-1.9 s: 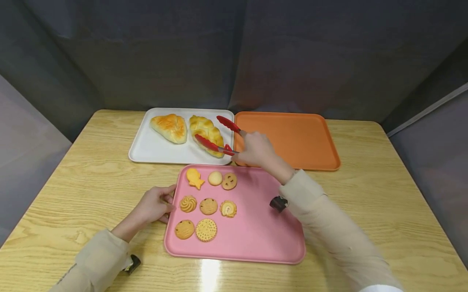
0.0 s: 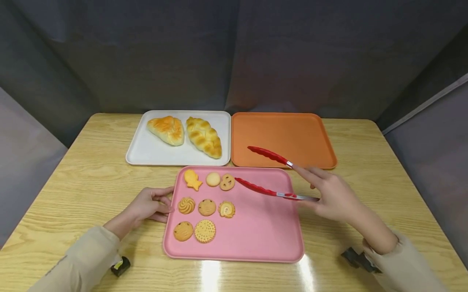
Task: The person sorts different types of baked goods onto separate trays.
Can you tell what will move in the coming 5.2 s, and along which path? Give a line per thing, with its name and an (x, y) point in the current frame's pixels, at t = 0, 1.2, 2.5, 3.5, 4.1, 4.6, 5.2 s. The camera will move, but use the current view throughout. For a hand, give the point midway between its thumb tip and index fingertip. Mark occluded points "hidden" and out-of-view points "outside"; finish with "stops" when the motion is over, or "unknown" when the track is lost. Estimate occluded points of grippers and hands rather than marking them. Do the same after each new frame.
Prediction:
red-tipped metal tongs: (289, 180) (291, 218) (271, 211) (271, 208) (276, 201) (280, 192) (283, 177)
small scalloped cookie with pale swirl: (227, 209) (227, 209) (227, 209) (228, 202) (233, 193) (237, 183) (241, 166)
right hand: (299, 184) (299, 219) (279, 212) (281, 209) (287, 203) (293, 195) (293, 181)

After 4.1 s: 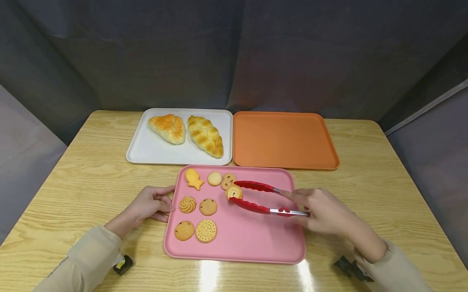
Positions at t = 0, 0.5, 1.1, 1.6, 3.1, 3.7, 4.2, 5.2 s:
red-tipped metal tongs: (279, 202) (283, 193) (286, 177) (286, 164) (282, 137) (279, 131) stops
small scalloped cookie with pale swirl: (235, 193) (239, 183) (242, 166) (245, 152) (247, 124) (248, 119) (246, 120) (245, 127)
right hand: (289, 204) (295, 196) (296, 182) (298, 168) (292, 141) (288, 134) stops

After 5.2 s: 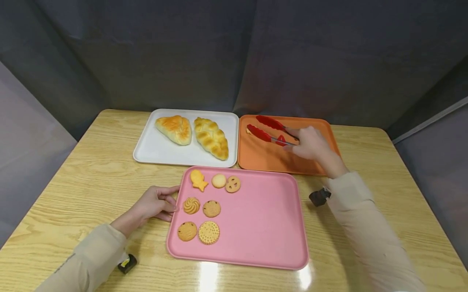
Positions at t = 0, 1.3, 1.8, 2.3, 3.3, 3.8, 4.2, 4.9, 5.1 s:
red-tipped metal tongs: (282, 135) (279, 160) (273, 188) (272, 207) (266, 229) (259, 231) (255, 232) stops
right hand: (290, 138) (290, 165) (286, 190) (284, 207) (276, 228) (269, 230) (265, 231) stops

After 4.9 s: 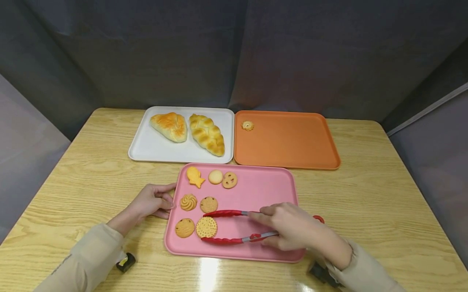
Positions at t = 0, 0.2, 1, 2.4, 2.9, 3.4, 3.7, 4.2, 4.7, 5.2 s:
red-tipped metal tongs: (252, 226) (252, 225) (258, 219) (271, 200) (275, 190) (279, 179) (281, 172) (281, 162) (281, 153) (279, 146)
round dotted cracker: (207, 227) (208, 225) (212, 218) (228, 195) (233, 183) (237, 171) (241, 164) (243, 153) (246, 143) (247, 137)
right hand: (261, 225) (262, 225) (268, 220) (283, 201) (287, 192) (290, 182) (292, 176) (293, 166) (291, 157) (288, 150)

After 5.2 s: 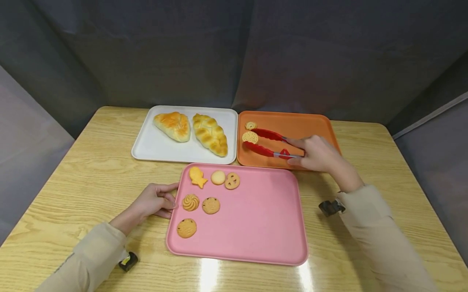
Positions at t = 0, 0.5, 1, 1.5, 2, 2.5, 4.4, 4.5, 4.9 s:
red-tipped metal tongs: (282, 148) (280, 146) (280, 145) (282, 146) (284, 150) (284, 158) (268, 186) stops
right hand: (292, 151) (289, 149) (288, 149) (292, 150) (293, 155) (296, 162) (278, 189) stops

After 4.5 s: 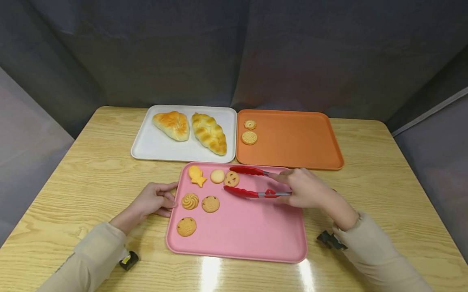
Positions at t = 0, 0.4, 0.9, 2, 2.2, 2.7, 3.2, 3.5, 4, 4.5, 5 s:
red-tipped metal tongs: (267, 184) (267, 185) (270, 183) (282, 162) (282, 160) (281, 159) (284, 162) (285, 167) (285, 173) (278, 183) (269, 194)
small cookie with large chocolate chips: (232, 179) (231, 180) (234, 176) (249, 153) stops
right hand: (277, 187) (277, 189) (283, 187) (294, 166) (293, 164) (291, 163) (295, 166) (296, 169) (296, 177) (290, 185) (282, 195)

